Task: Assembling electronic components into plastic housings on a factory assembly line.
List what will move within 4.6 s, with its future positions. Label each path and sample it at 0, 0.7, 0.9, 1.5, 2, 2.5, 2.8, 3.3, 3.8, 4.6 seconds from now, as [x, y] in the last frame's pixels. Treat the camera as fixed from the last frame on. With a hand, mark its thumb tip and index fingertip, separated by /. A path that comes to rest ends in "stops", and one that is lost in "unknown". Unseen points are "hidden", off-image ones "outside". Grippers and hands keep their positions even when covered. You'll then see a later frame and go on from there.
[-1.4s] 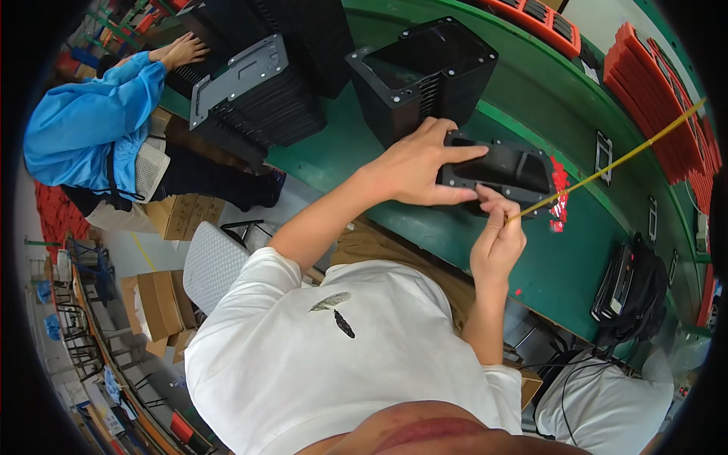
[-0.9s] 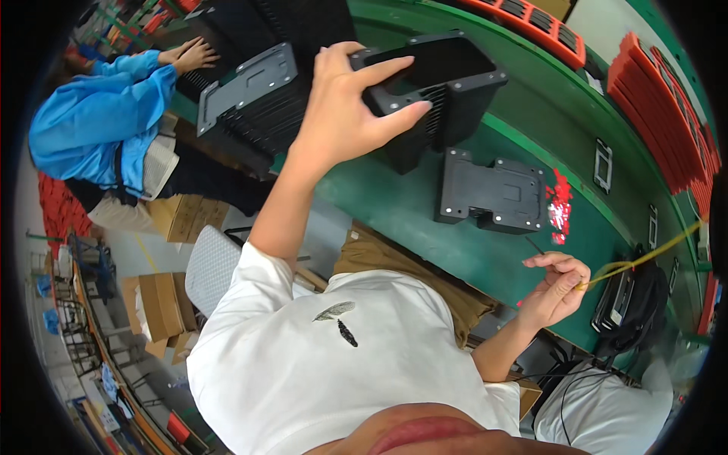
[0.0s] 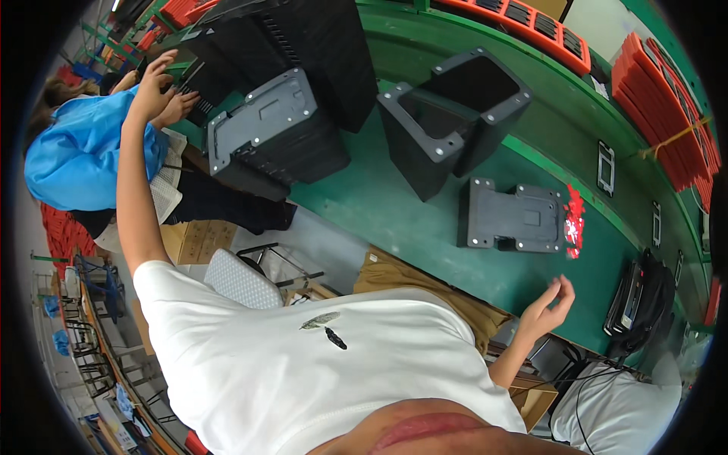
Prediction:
small dark rectangular panel: hidden [195, 70] [196, 69] [191, 64] [185, 63] [190, 67] [190, 69] [187, 68] [151, 32] [113, 50]
left hand: [173, 82]/[173, 69] [199, 79]/[193, 60] [199, 80]/[195, 64] [193, 65]/[190, 58] [196, 59]/[180, 64] [194, 79]/[187, 82] [192, 77]/[188, 79] [192, 75]/[179, 75] [153, 43]/[142, 44] [104, 51]/[90, 65]
right hand: [558, 283]/[565, 275] [576, 338]/[575, 325] [576, 339]/[575, 325] [578, 339]/[574, 328] [573, 330]/[571, 318] [573, 329]/[570, 318] [573, 329]/[571, 319] [572, 330]/[569, 320] [568, 328]/[565, 316] [564, 320]/[562, 308]

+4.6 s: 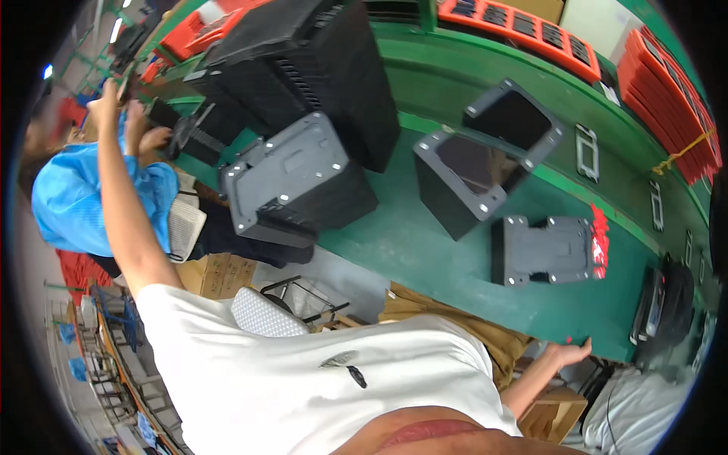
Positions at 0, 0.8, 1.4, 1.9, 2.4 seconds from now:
silver metal phone frame: [587, 151] [587, 151] [575, 177] [545, 245] [551, 242]
left hand: [113, 84]/[100, 98] [505, 294]/[523, 213] [504, 283]/[500, 187] [503, 279]/[525, 228] [508, 276]/[522, 206]
right hand: [591, 336]/[590, 324] [606, 163]/[606, 161] [588, 180]/[592, 184] [554, 244]/[562, 245] [648, 303]/[657, 299]

